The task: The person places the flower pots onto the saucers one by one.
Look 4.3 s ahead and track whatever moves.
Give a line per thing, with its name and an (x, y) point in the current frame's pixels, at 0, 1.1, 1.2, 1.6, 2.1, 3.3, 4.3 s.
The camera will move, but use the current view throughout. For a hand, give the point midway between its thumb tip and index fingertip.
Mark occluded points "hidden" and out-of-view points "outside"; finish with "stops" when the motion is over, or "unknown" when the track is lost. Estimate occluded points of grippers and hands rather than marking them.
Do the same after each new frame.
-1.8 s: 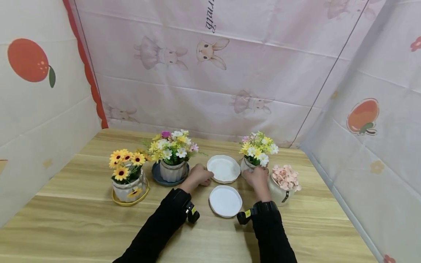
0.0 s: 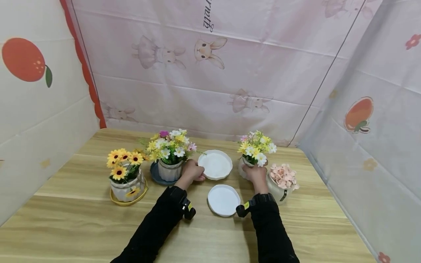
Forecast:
white faceted saucer: (215, 164) (212, 166) (212, 166) (212, 166) (211, 167) (211, 172) (211, 171)
ribbed pot with yellow and white flowers: (253, 155) (252, 154) (254, 154) (253, 151) (235, 147) (212, 152) (212, 152)
right hand: (248, 161) (247, 163) (247, 162) (246, 160) (227, 158) (209, 160) (215, 161)

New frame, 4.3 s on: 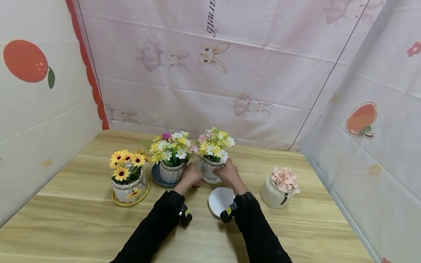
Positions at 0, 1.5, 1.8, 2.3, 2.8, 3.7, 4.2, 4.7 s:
left hand: (195, 170) (206, 194) (209, 194) (216, 197) (214, 194) (208, 194) (206, 198) (210, 195)
right hand: (216, 163) (226, 185) (231, 186) (245, 188) (260, 188) (294, 181) (279, 186) (278, 186)

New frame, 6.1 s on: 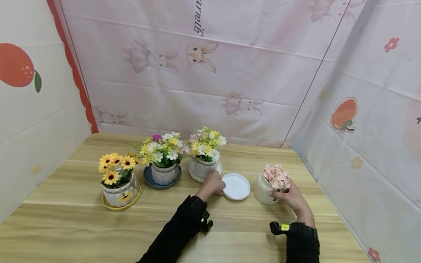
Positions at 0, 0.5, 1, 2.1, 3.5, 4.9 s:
cream pot with pink flowers: (272, 185) (271, 184) (273, 185) (253, 174) (240, 177) (244, 174)
right hand: (270, 182) (269, 181) (271, 182) (256, 173) (240, 176) (244, 172)

